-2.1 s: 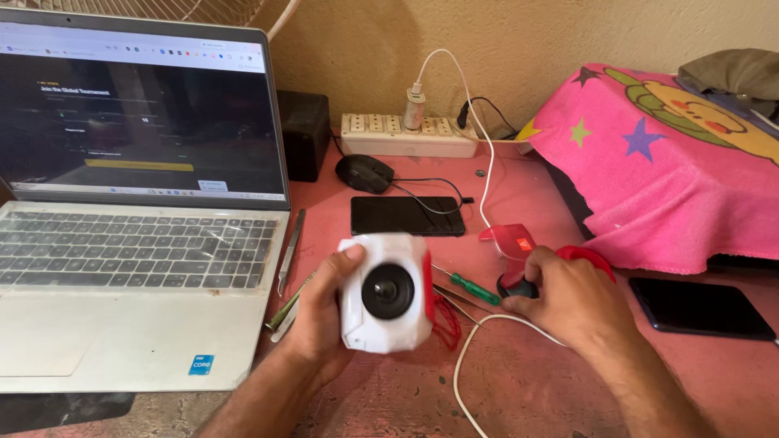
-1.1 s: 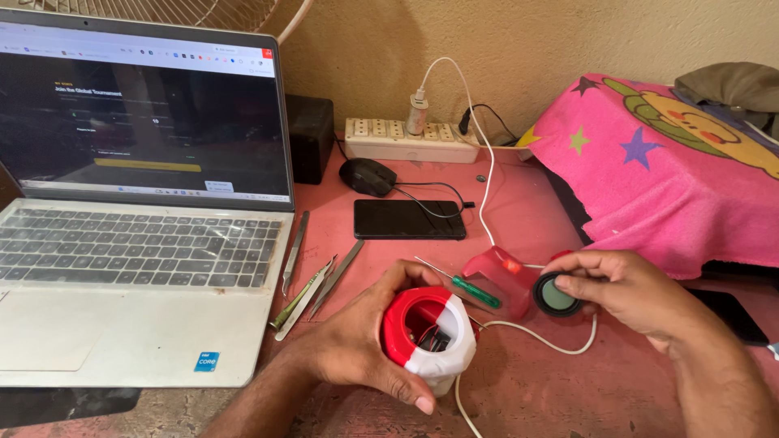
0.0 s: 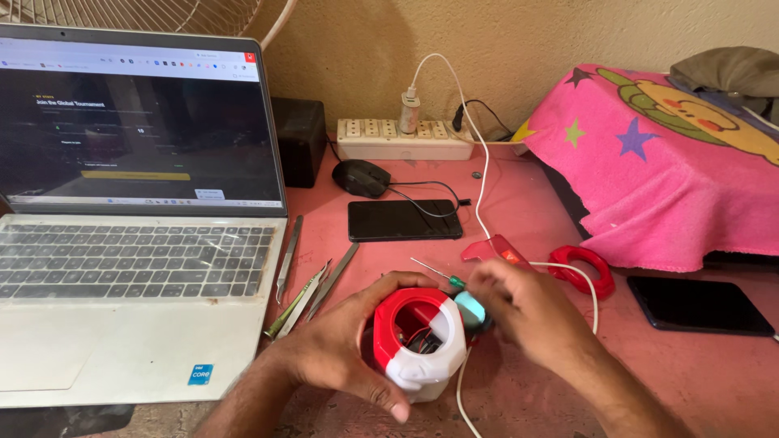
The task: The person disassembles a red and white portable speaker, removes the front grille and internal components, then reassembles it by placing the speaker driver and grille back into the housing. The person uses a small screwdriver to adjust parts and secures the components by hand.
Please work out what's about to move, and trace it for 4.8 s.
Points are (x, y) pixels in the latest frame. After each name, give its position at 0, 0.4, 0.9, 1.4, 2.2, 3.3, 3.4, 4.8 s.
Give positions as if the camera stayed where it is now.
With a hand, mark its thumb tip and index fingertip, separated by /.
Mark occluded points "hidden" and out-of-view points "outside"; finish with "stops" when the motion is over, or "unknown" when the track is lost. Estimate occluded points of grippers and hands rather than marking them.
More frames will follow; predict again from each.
red and white speaker housing: (419, 341) (384, 293) (394, 288) (398, 295) (395, 290) (415, 303) (419, 299) (412, 273)
round black disc with green center: (472, 310) (459, 339) stops
red speaker grille with orange logo: (499, 254) (499, 254) (467, 261) (413, 298) (407, 308) (424, 303) (429, 299) (431, 265)
left hand: (401, 426)/(439, 287) (362, 268)/(400, 257) (376, 269)/(386, 243) (403, 292)/(370, 236) (414, 315)/(360, 224) (371, 278)/(384, 246) (375, 290)/(388, 248) (417, 326)/(376, 223)
right hand: (474, 292)/(477, 299) (504, 268)/(534, 228) (482, 290)/(492, 222) (431, 332)/(444, 241) (424, 349)/(446, 238) (439, 363)/(443, 248) (445, 361)/(442, 242) (420, 334)/(469, 223)

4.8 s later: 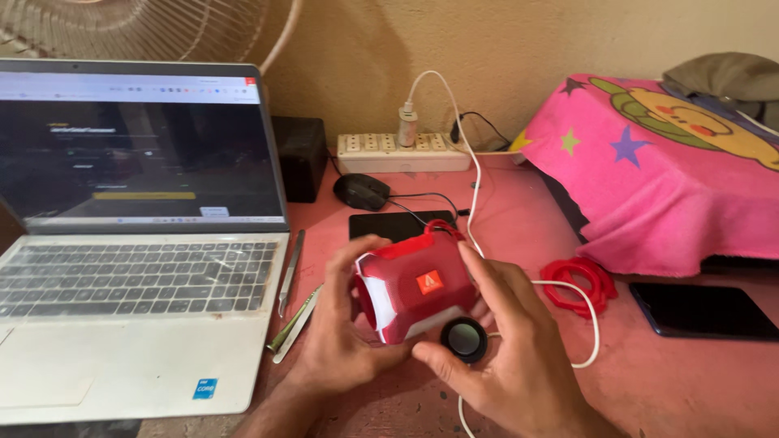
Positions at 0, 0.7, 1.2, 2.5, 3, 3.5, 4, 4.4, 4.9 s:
red and white speaker housing: (413, 290) (410, 290) (415, 288) (421, 315) (413, 324) (415, 327) (405, 329) stops
red speaker grille with orange logo: (424, 287) (436, 283) (441, 271) (459, 302) (452, 318) (450, 333) hidden hidden hidden
left hand: (420, 343)/(377, 242) (425, 329)/(369, 253) (430, 329)/(383, 266) (430, 361)/(406, 256) (438, 387)/(392, 252) (437, 370)/(377, 245) (427, 370)/(368, 242) (431, 375)/(366, 246) (431, 376)/(361, 247)
right hand: (422, 351)/(466, 240) (417, 364)/(472, 253) (437, 344)/(448, 258) (437, 373)/(435, 265) (446, 365)/(427, 273) (447, 372)/(432, 278) (450, 354)/(429, 269) (447, 359)/(427, 278) (440, 368)/(433, 276)

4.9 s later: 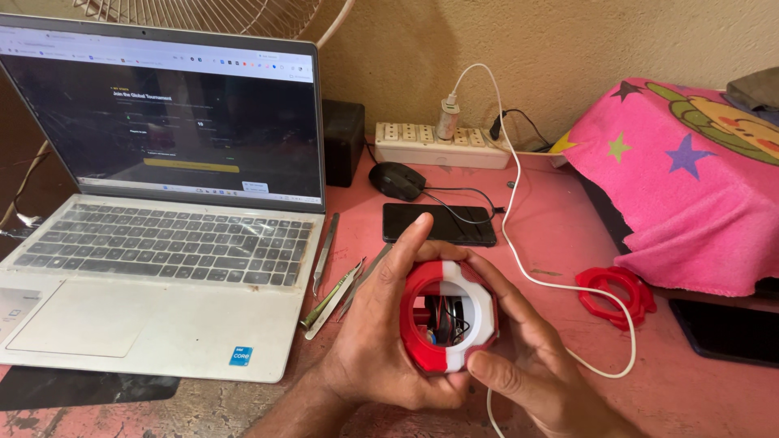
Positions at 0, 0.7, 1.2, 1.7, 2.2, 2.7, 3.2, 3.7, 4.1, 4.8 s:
red and white speaker housing: (448, 316) (439, 329) (445, 330) (454, 343) (462, 347) (467, 353) (460, 345) (463, 345) (460, 344) (445, 330)
red speaker grille with orange logo: hidden (471, 330) (467, 325) (476, 328) (483, 320) (485, 323) (486, 326) (480, 318) (478, 313) (457, 304)
left hand: (470, 362)/(416, 226) (440, 341)/(414, 209) (410, 272)/(458, 277) (418, 264)/(464, 287) (426, 264)/(475, 301) (435, 270)/(473, 309) (423, 267)/(459, 303) (426, 269)/(466, 302) (420, 263)/(482, 297) (394, 260)/(466, 283)
right hand: (477, 356)/(471, 266) (476, 374)/(474, 248) (458, 410)/(455, 280) (458, 375)/(458, 284) (478, 338)/(483, 300) (485, 355)/(489, 323) (472, 354)/(508, 285) (475, 345)/(487, 327) (474, 385)/(498, 294) (472, 350)/(494, 303)

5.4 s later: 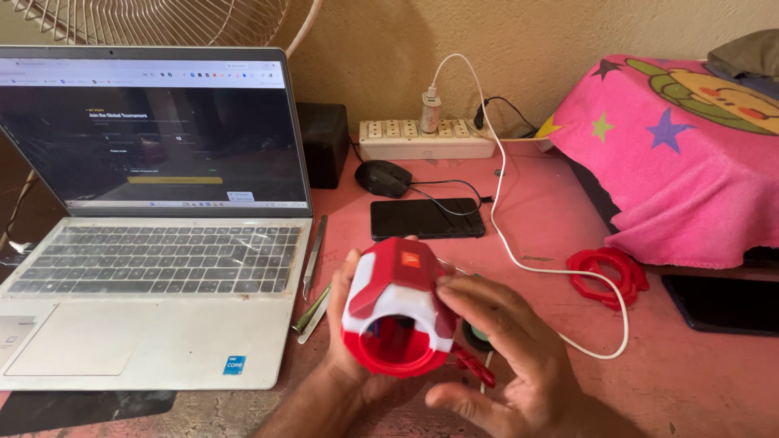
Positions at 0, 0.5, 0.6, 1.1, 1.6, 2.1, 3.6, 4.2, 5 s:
red and white speaker housing: (398, 309) (415, 320) (417, 318) (431, 323) (433, 324) (438, 297) (422, 297) (434, 304) (445, 314)
red speaker grille with orange logo: (405, 274) (425, 276) (427, 275) (439, 280) (443, 280) (467, 291) (449, 293) (454, 280) (467, 281)
left hand: (346, 253)/(419, 244) (375, 252)/(442, 272) (375, 252)/(442, 272) (381, 256)/(451, 279) (364, 250)/(458, 281) (433, 296)/(416, 237) (403, 260)/(406, 242) (394, 255)/(455, 284) (457, 291)/(419, 281)
right hand: (425, 401)/(447, 289) (466, 351)/(452, 276) (467, 347)/(453, 276) (480, 348)/(460, 268) (482, 366)/(456, 264) (478, 293)/(464, 253) (442, 349)/(453, 249) (483, 312)/(449, 256) (484, 311)/(459, 261)

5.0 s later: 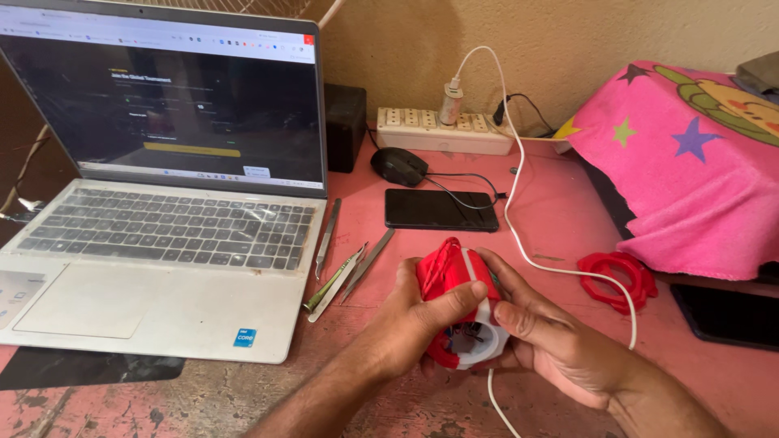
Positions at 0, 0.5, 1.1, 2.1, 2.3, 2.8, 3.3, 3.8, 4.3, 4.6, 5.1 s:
red and white speaker housing: (460, 307) (453, 300) (450, 302) (464, 273) (465, 268) (468, 279) (460, 275) (458, 275) (461, 284) (455, 297) (489, 283)
red speaker grille with orange logo: (484, 275) (478, 268) (479, 275) (493, 265) (502, 256) hidden hidden hidden (498, 303) (489, 300) (506, 313)
left hand: (478, 284)/(433, 273) (457, 282)/(464, 295) (458, 291)/(456, 284) (454, 282)/(444, 234) (483, 331)/(447, 221) (485, 347)/(444, 213) (475, 329)/(442, 231) (478, 324)/(440, 231) (478, 336)/(441, 247) (481, 337)/(427, 267) (488, 359)/(437, 216)
right hand: (503, 306)/(475, 256) (508, 289)/(470, 253) (501, 300)/(466, 248) (490, 288)/(499, 235) (515, 283)/(496, 236) (518, 314)/(475, 260) (489, 319)/(474, 244) (481, 314)/(478, 247) (479, 332)/(482, 282) (496, 295)/(481, 274) (534, 291)/(511, 224)

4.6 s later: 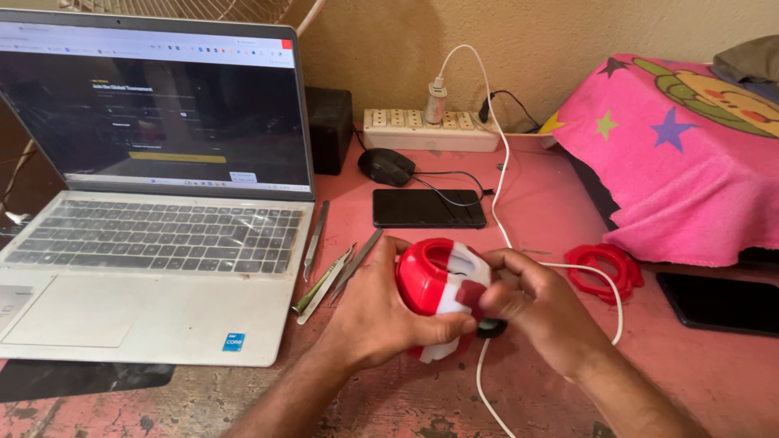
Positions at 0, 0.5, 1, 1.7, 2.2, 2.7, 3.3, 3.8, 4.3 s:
red and white speaker housing: (442, 292) (472, 277) (474, 295) (459, 281) (455, 272) (485, 274) (495, 292) (456, 273) (454, 279)
red speaker grille with orange logo: (475, 294) (489, 306) (481, 335) (466, 304) (454, 295) (515, 282) (512, 294) (456, 258) (452, 256)
left hand: (466, 330)/(414, 263) (469, 351)/(421, 212) (466, 334)/(434, 246) (431, 251)/(428, 236) (420, 228)/(429, 233) (509, 319)/(458, 218) (525, 319)/(467, 245) (427, 250)/(430, 237) (425, 243)/(437, 255)
right hand: (481, 289)/(468, 269) (515, 283)/(494, 217) (531, 312)/(503, 251) (523, 244)/(472, 239) (481, 250)/(476, 242) (560, 216)/(475, 233) (549, 226)/(482, 245) (502, 267)/(475, 230) (531, 260)/(462, 256)

